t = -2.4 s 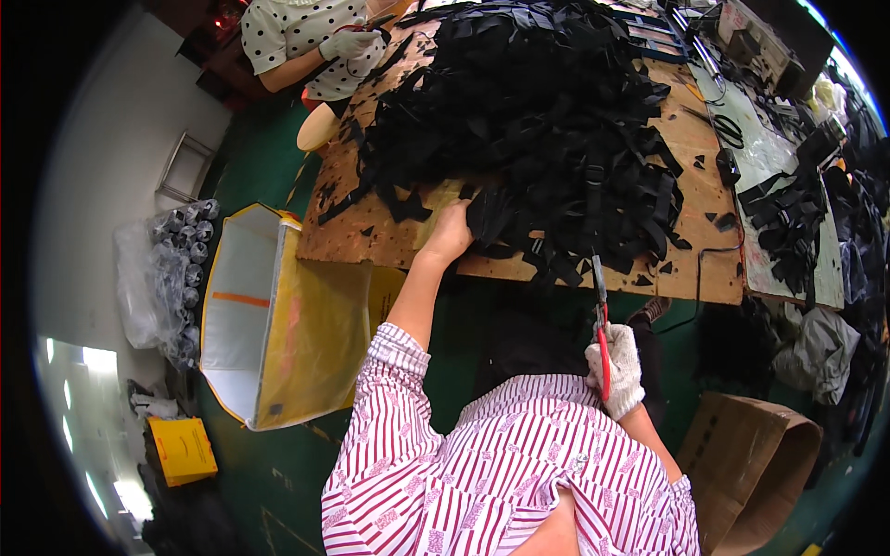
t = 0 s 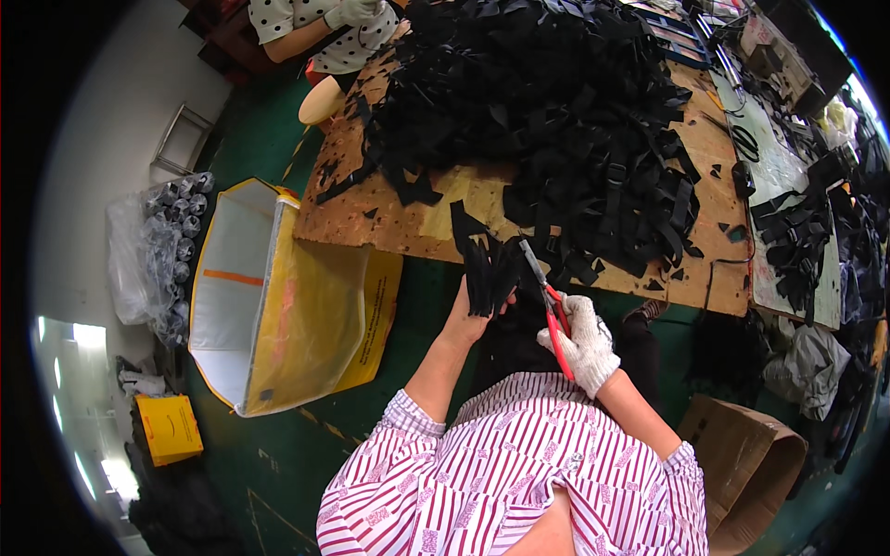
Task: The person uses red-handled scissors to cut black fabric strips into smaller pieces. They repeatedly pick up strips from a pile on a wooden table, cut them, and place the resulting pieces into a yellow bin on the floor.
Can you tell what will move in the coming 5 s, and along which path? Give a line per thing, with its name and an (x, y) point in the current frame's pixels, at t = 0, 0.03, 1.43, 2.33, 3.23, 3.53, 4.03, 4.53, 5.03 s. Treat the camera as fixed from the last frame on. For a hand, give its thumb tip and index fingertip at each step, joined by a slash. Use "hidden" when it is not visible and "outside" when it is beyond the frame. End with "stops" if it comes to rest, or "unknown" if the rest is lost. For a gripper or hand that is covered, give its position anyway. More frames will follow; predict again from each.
red-handled scissors: (548, 300) (548, 300) (590, 292) (586, 297) (565, 301) (574, 302) (578, 301) (599, 286) (619, 288)
thick bundle of black straps: (487, 275) (487, 275) (456, 279) (468, 228) (473, 245) (500, 253) (523, 263) (552, 297) (422, 244)
left hand: (512, 278)/(512, 277) (512, 279)/(513, 278) (471, 286)/(463, 261) (446, 241)/(444, 223) (507, 255)/(501, 239) (534, 267)/(528, 248) (551, 273)/(543, 271) (542, 284)/(553, 288) (455, 245)/(454, 234)
right hand: (540, 338)/(567, 309) (540, 338)/(567, 310) (573, 321)/(586, 313) (572, 327)/(584, 318) (554, 347)/(582, 315) (560, 343)/(588, 310) (565, 341)/(587, 313) (580, 323)/(598, 305) (607, 318)/(612, 308)

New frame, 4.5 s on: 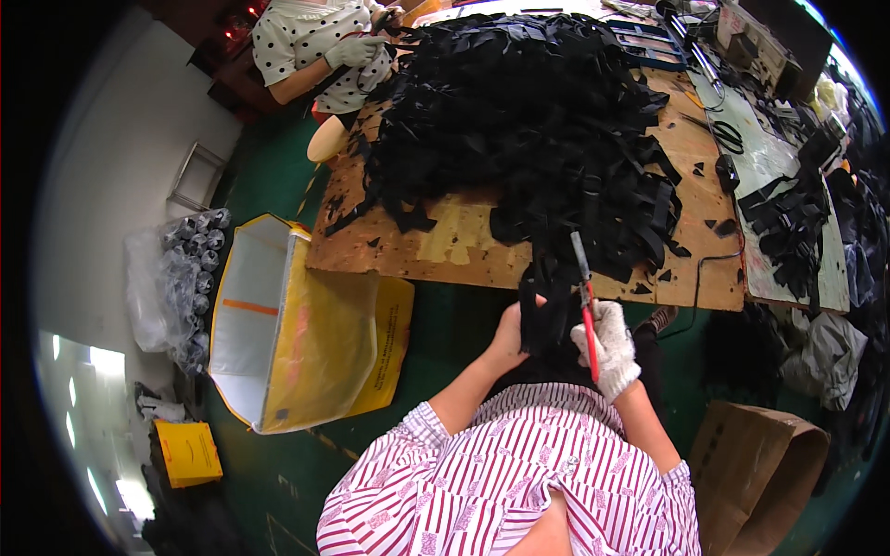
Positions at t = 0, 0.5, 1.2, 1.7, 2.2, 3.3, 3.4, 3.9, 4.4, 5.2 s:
red-handled scissors: (587, 295) (607, 295) (602, 301) (613, 253) (617, 267) (579, 306) (581, 306) (584, 305) (587, 309) (590, 311)
thick bundle of black straps: (542, 309) (415, 264) (453, 132) (500, 254) (562, 310) (516, 286) (519, 285) (530, 295) (530, 296) (540, 299)
left hand: (531, 296)/(543, 300) (444, 264)/(443, 255) (459, 148)/(451, 143) (531, 256)/(530, 249) (574, 307)/(574, 279) (538, 299)/(525, 267) (539, 296)/(530, 268) (526, 282)/(536, 266) (540, 300)/(535, 274) (526, 295)/(547, 284)
right hand: (570, 332)/(589, 313) (597, 324)/(603, 315) (587, 334)/(598, 322) (585, 280)/(601, 265) (598, 302)/(618, 278) (565, 357)/(594, 319) (565, 356)/(593, 319) (577, 351)/(592, 320) (585, 348)/(581, 323) (579, 350)/(582, 335)

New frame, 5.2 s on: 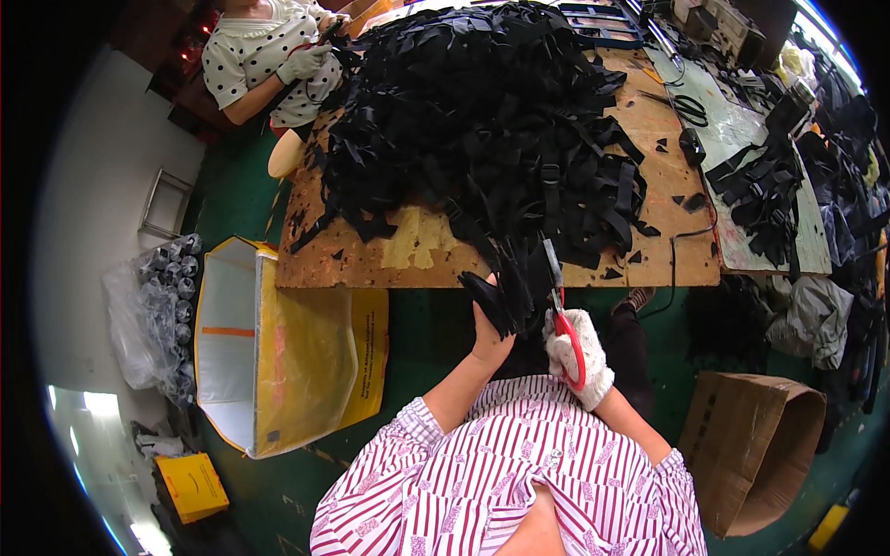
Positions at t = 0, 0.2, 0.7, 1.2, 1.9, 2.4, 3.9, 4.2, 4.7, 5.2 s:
red-handled scissors: (559, 302) (556, 299) (555, 299) (554, 292) (572, 260) (666, 295) (730, 370) (720, 365) (728, 360) (731, 368)
thick bundle of black straps: (506, 296) (504, 296) (499, 297) (500, 300) (528, 310) (330, 225) (828, 154) (762, 152) (736, 180) (749, 178)
left hand: (490, 293)/(511, 279) (486, 291)/(511, 275) (501, 302)/(499, 275) (481, 287)/(506, 273) (529, 294)/(534, 284) (322, 171)/(309, 160) (819, 81)/(815, 88) (792, 108)/(785, 105) (767, 134)/(757, 131) (754, 153)/(746, 144)
right hand: (552, 343)/(554, 326) (552, 341)/(553, 325) (551, 341)/(551, 326) (548, 333)/(549, 319) (549, 302)/(573, 273) (637, 315)/(652, 308) (716, 364)/(720, 368) (706, 357)/(713, 364) (720, 350)/(718, 357) (723, 359)/(720, 359)

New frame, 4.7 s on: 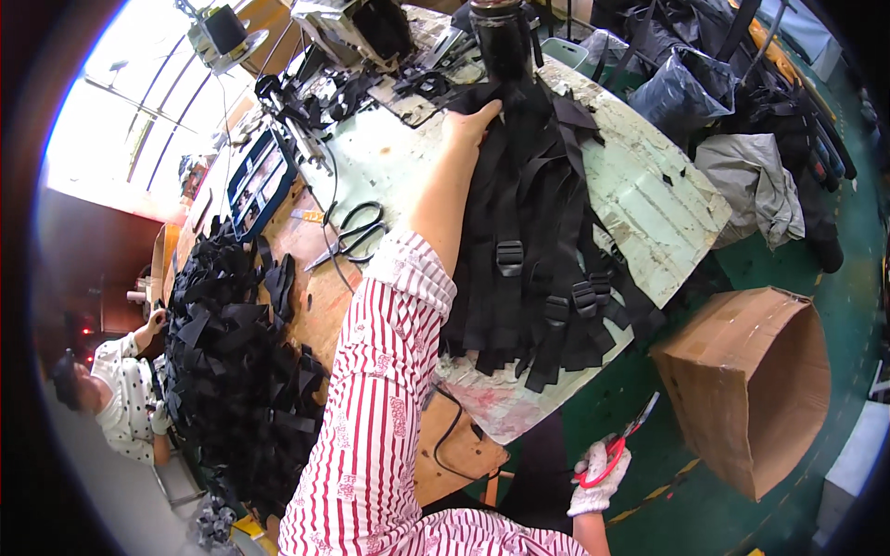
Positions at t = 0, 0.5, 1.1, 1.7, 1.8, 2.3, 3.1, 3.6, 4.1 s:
red-handled scissors: (620, 441) (623, 459) (539, 528) (497, 535) (493, 532) (478, 519) (481, 522) (456, 525) (422, 529)
thick bundle of black straps: (501, 222) (480, 269) stops
thin bundle of black straps: hidden hidden hidden hidden hidden (371, 511) (363, 521) (354, 532) (410, 542)
left hand: (500, 104)/(488, 110) (461, 224)/(449, 205) (302, 471)/(301, 459) (318, 516)/(316, 512) (324, 520)/(322, 517) (374, 519)/(355, 511) (347, 521)/(342, 512) (362, 534)/(355, 528) (409, 550)/(401, 538)
right hand: (600, 445)/(609, 439) (604, 458)/(605, 453) (531, 537)/(532, 526) (492, 548)/(498, 536) (486, 544)/(492, 532) (475, 538)/(483, 522) (477, 540)/(486, 525) (460, 546)/(465, 529) (422, 551)/(429, 529)

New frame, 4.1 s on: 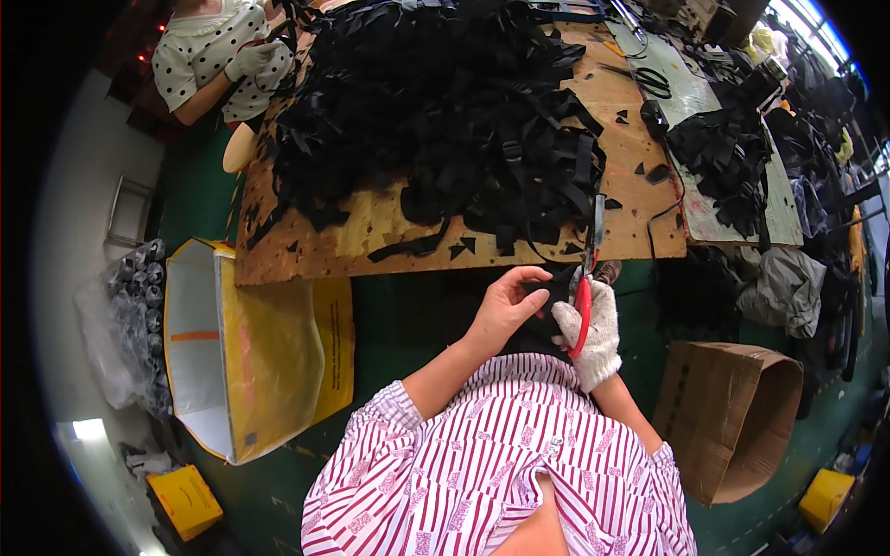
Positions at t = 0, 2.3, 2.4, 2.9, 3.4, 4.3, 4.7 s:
red-handled scissors: (585, 274) (558, 301) (557, 301) (592, 296) (603, 289) (592, 296) (604, 248)
thin bundle of black straps: (551, 289) (532, 265) (532, 265) (544, 306) (494, 202) (458, 212) (480, 265)
left hand: (547, 297)/(548, 276) (529, 269)/(527, 270) (530, 274)/(526, 276) (542, 308)/(538, 300) (485, 205)/(478, 207) (473, 209)/(467, 204) (500, 262)/(502, 256)
right hand: (556, 308)/(579, 286) (547, 351)/(569, 315) (548, 351)/(569, 316) (576, 329)/(583, 307) (590, 326)/(594, 305) (580, 331)/(586, 312) (567, 287)/(595, 256)

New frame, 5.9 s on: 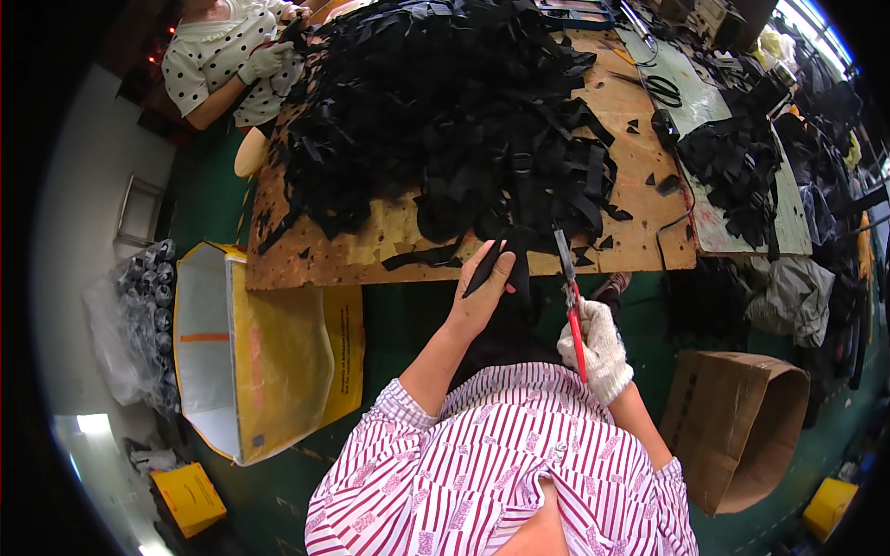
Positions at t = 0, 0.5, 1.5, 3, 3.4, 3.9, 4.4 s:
red-handled scissors: (572, 292) (557, 308) (554, 301) (603, 303) (597, 303) (593, 298) (592, 250)
thin bundle of black straps: (492, 267) (503, 268) (514, 278) (246, 248) (430, 199) (412, 195) (527, 296)
left hand: (514, 253)/(517, 256) (527, 255)/(524, 251) (535, 272)/(533, 277) (190, 219)/(211, 210) (445, 189)/(440, 187) (430, 184)/(426, 189) (549, 296)/(545, 290)
right hand: (558, 343)/(573, 308) (547, 360)/(566, 318) (546, 348)/(562, 323) (592, 330)/(594, 316) (586, 333)/(588, 320) (578, 331)/(586, 317) (562, 274)/(579, 262)

